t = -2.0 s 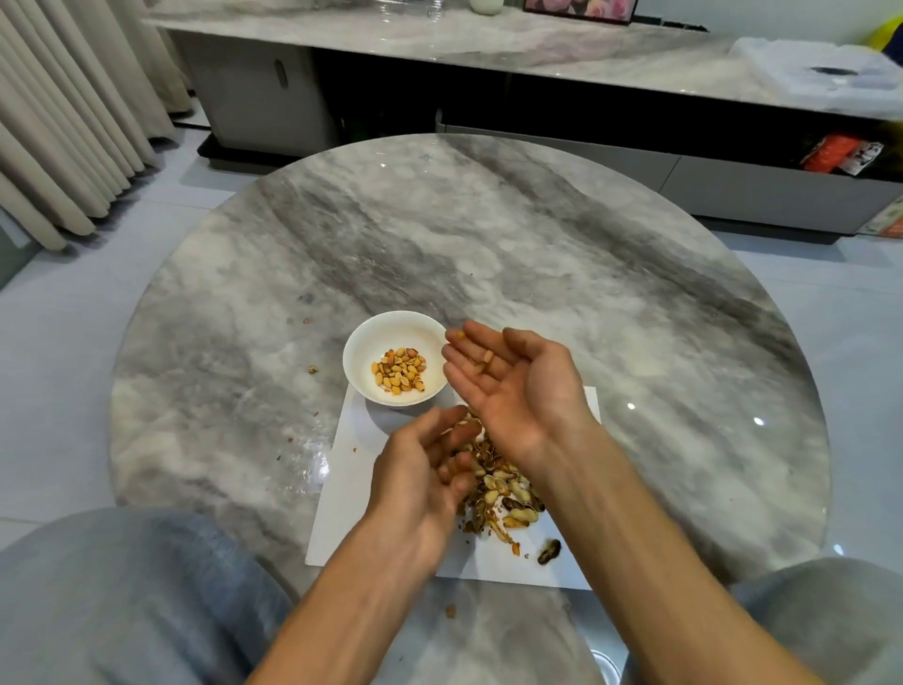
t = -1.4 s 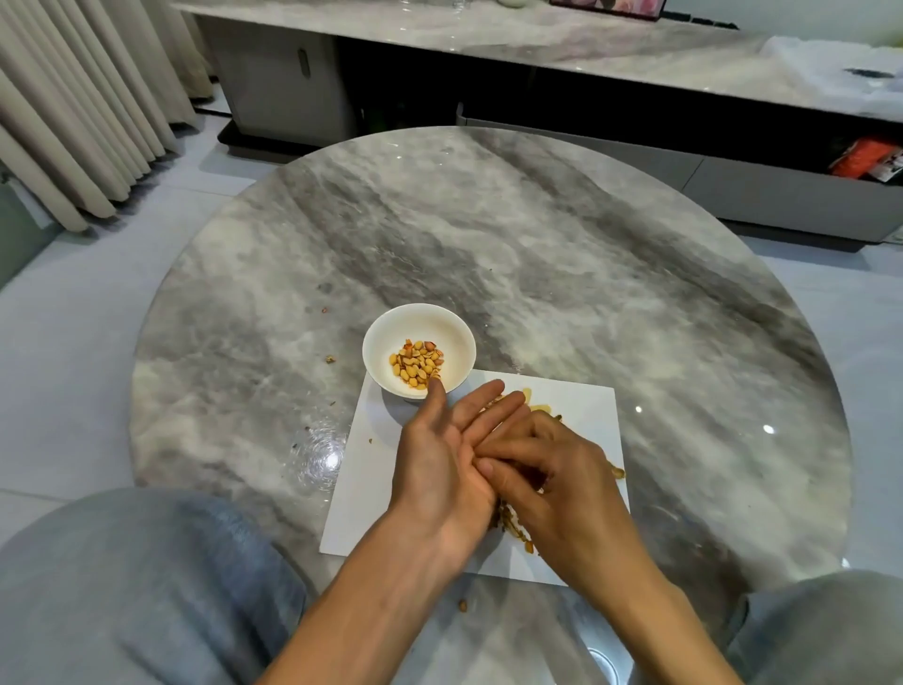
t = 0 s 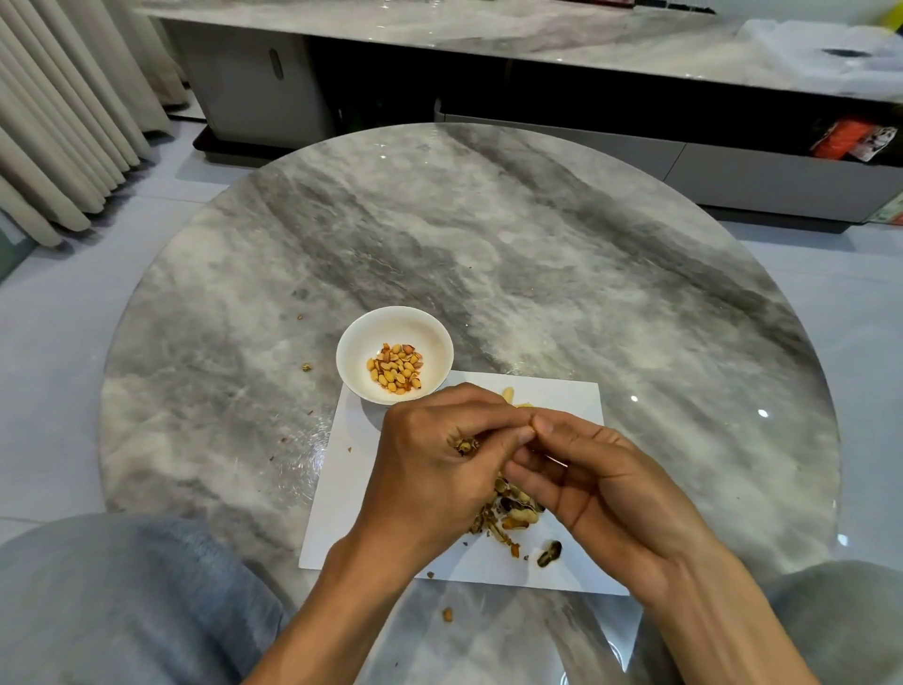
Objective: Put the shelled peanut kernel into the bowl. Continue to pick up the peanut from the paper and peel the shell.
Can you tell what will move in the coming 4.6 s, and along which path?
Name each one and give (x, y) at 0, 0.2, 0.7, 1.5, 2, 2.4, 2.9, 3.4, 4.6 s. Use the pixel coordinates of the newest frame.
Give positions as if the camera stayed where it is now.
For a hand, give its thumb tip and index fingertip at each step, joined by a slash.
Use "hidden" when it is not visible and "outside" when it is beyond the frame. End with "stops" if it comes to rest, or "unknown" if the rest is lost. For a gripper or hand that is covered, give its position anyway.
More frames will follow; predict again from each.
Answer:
peanut in its shell: hidden hidden hidden hidden hidden hidden (523, 512) (525, 520) (524, 457)
left hand: (518, 426)/(531, 407) (523, 432)/(536, 406) (514, 423)/(526, 408) (491, 439)/(498, 413) (448, 459)/(442, 429) (472, 481)/(474, 458) (506, 492)/(517, 477) (507, 487)/(523, 474) (520, 458)/(530, 438)
right hand: (532, 430)/(504, 425) (536, 424)/(518, 422) (532, 420)/(510, 426) (526, 438)/(523, 422) (434, 335)/(431, 325) (532, 507)/(524, 501) (524, 512)/(527, 510) (541, 518)/(530, 509) (531, 463)/(526, 457)

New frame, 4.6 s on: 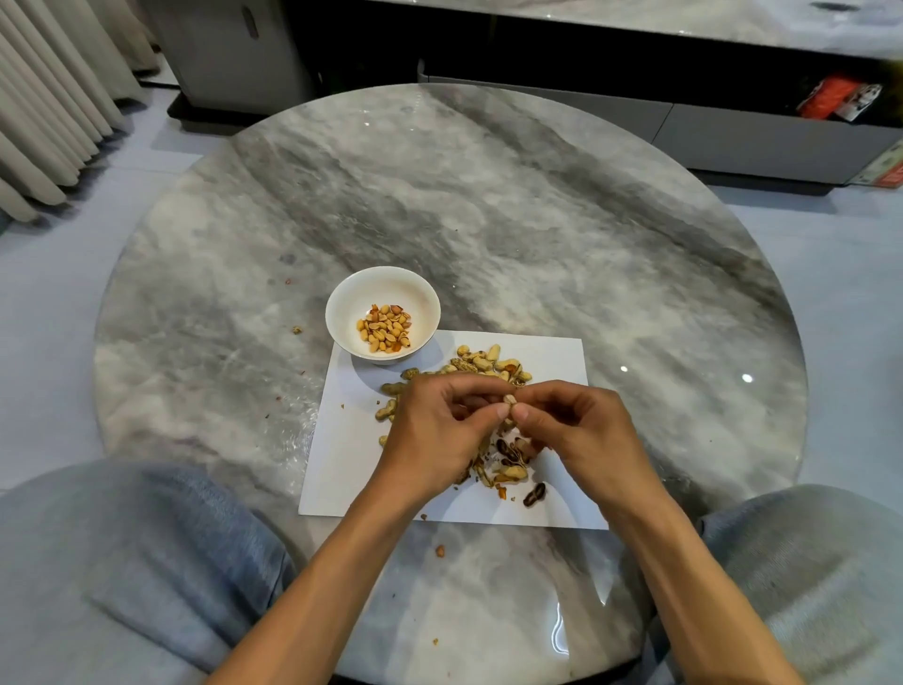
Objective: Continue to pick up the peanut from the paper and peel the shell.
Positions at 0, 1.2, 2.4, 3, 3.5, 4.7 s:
peanut in its shell: (509, 404) (515, 385) (519, 385) (519, 371) (511, 367) (502, 445)
left hand: (505, 405)/(514, 386) (523, 394)/(527, 368) (520, 400)/(522, 362) (500, 378)/(505, 347) (482, 373)/(510, 366) (445, 470)/(486, 440)
right hand: (515, 409)/(511, 404) (519, 394)/(495, 389) (527, 391)/(519, 374) (532, 374)/(521, 363) (518, 372)/(515, 361) (507, 438)/(505, 458)

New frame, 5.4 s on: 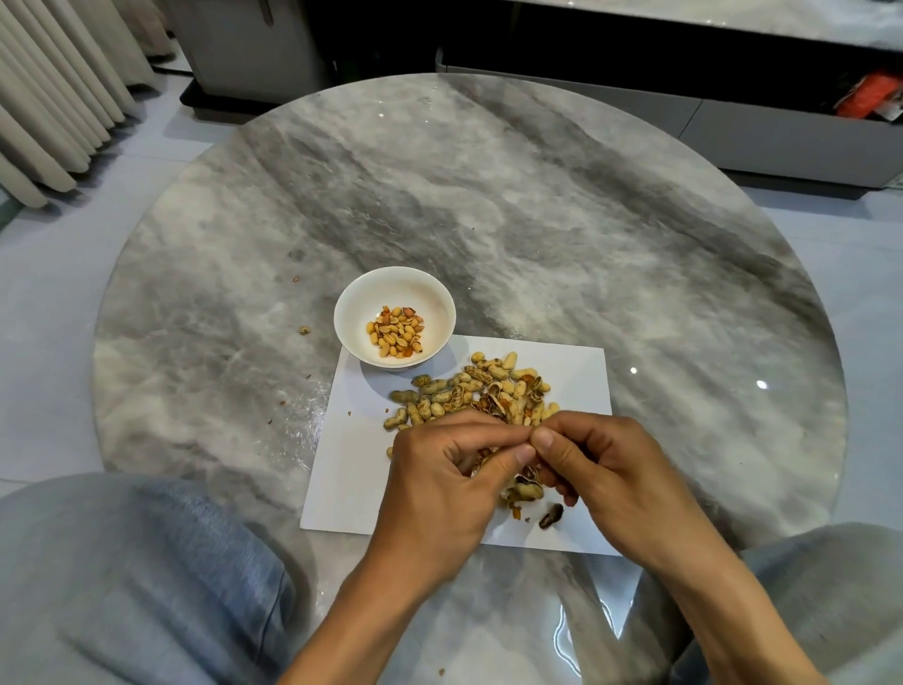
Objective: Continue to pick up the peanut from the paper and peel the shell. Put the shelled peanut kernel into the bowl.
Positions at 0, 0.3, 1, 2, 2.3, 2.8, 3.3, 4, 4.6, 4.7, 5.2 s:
shelled peanut kernel: hidden hidden (534, 474) (528, 450) (526, 442) (520, 454) hidden hidden hidden hidden hidden
peanut in its shell: hidden hidden hidden hidden hidden hidden hidden (547, 435) (526, 421) (525, 416) (526, 411)
left hand: (524, 447)/(532, 421) (522, 432)/(530, 415) (503, 430)/(513, 414) (412, 382)/(480, 379) (514, 447)/(536, 422) (522, 457)/(536, 435) (470, 374)/(470, 356) (489, 437)/(497, 422) (517, 421)/(527, 401) (517, 418)/(526, 398) (519, 415)/(526, 394)
right hand: (531, 425)/(531, 468) (528, 408)/(527, 458) (528, 430)/(498, 426) (461, 469)/(449, 452) (527, 455)/(520, 464) (536, 450)/(515, 456) (530, 450)/(508, 458) (548, 437)/(551, 435) (530, 441)/(518, 419) (528, 442)/(511, 415) (526, 426)/(503, 402)

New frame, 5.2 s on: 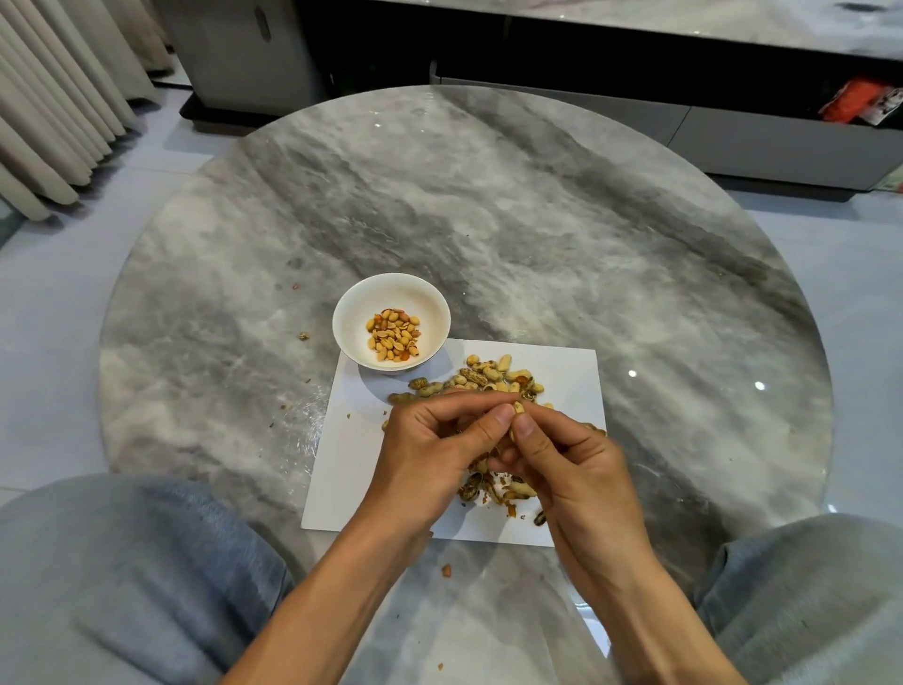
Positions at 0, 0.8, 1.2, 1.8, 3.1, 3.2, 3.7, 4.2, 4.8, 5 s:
peanut in its shell: (518, 410) (520, 404) (514, 415) (514, 407) (493, 409) (493, 431) hidden hidden hidden hidden
shelled peanut kernel: hidden hidden hidden hidden (532, 446) (536, 445) (529, 458) (506, 450) (477, 439) (477, 430)
left hand: (511, 414)/(518, 393) (522, 418)/(519, 381) (512, 432)/(525, 388) (519, 426)/(517, 388) (494, 417)/(503, 390) (500, 432)/(512, 404) (514, 441)/(533, 434) (496, 422)/(504, 418) (448, 389)/(497, 403) (436, 379)/(498, 399)
right hand: (517, 424)/(496, 402) (517, 414)/(503, 394) (514, 419)/(508, 401) (528, 406)/(520, 398) (529, 429)/(506, 413) (542, 424)/(512, 412) (524, 455)/(501, 414) (515, 449)/(490, 437) (483, 448)/(474, 433) (478, 441)/(476, 431)

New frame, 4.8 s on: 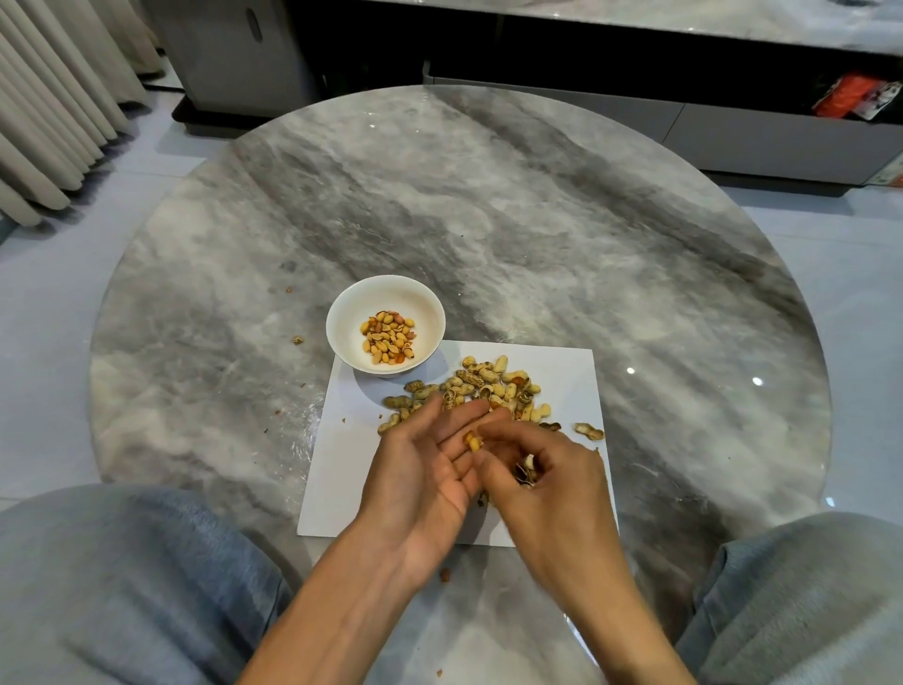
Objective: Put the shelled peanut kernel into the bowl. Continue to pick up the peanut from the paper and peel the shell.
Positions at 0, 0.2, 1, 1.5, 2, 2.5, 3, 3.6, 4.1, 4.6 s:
shelled peanut kernel: hidden hidden hidden hidden hidden hidden hidden (491, 416) (476, 413) (463, 411)
left hand: (443, 392)/(493, 406) (431, 382)/(494, 401) (445, 384)/(490, 398) (441, 383)/(486, 397) (454, 409)/(479, 409) (527, 449)/(540, 426) (498, 423)/(514, 418) (498, 417)/(501, 403) (478, 409)/(486, 398) (454, 411)/(477, 397)
right hand: (479, 451)/(470, 436) (474, 444)/(472, 434) (485, 443)/(485, 449) (490, 445)/(477, 440) (421, 305)/(415, 328) (541, 385)/(476, 395) (523, 405)/(482, 403) (512, 423)/(491, 413) (477, 439)/(467, 401) (470, 415)/(462, 394)

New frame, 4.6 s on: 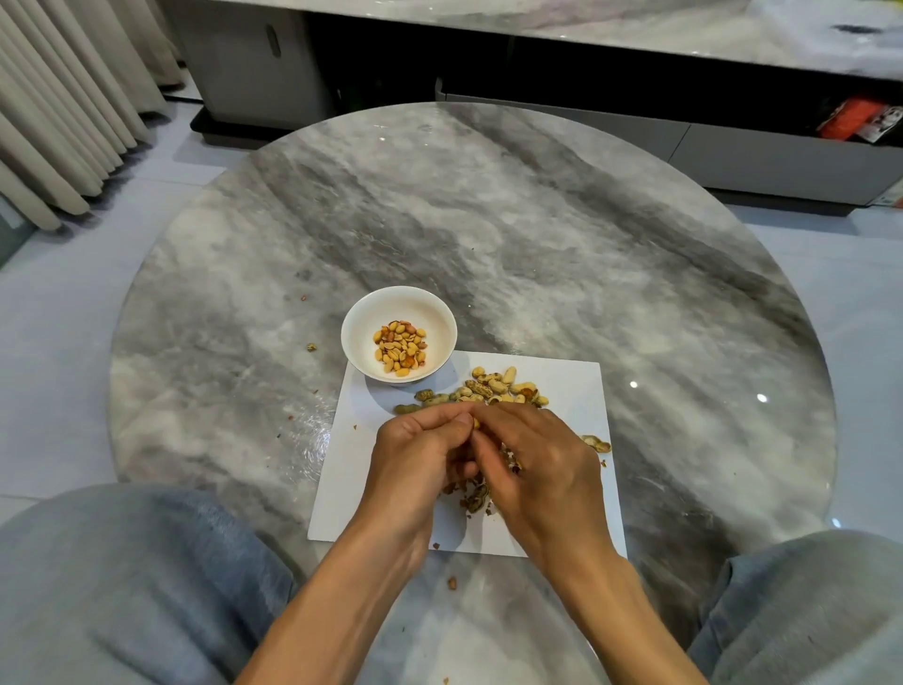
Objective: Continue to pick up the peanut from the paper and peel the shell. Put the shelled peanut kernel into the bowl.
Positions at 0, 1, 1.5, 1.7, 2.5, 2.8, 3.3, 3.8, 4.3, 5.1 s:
peanut in its shell: hidden (546, 426) (526, 441) (528, 433) (524, 428) (521, 419) (516, 406) (515, 409) (516, 416) (522, 408)
left hand: (466, 420)/(489, 407) (463, 418)/(482, 405) (467, 417)/(485, 404) (466, 415)/(484, 402) (516, 427)/(531, 415) (527, 425)/(533, 406) (524, 416)/(530, 387) (512, 423)/(516, 389) (509, 424)/(520, 398) (509, 413)/(519, 388)
right hand: (481, 425)/(474, 404) (540, 425)/(542, 423) (525, 440)/(528, 442) (534, 432)/(536, 446) (524, 442)/(502, 439) (520, 435)/(500, 421) (510, 418)/(496, 399) (522, 419)/(515, 405) (515, 430)/(514, 415) (531, 402)/(521, 403)

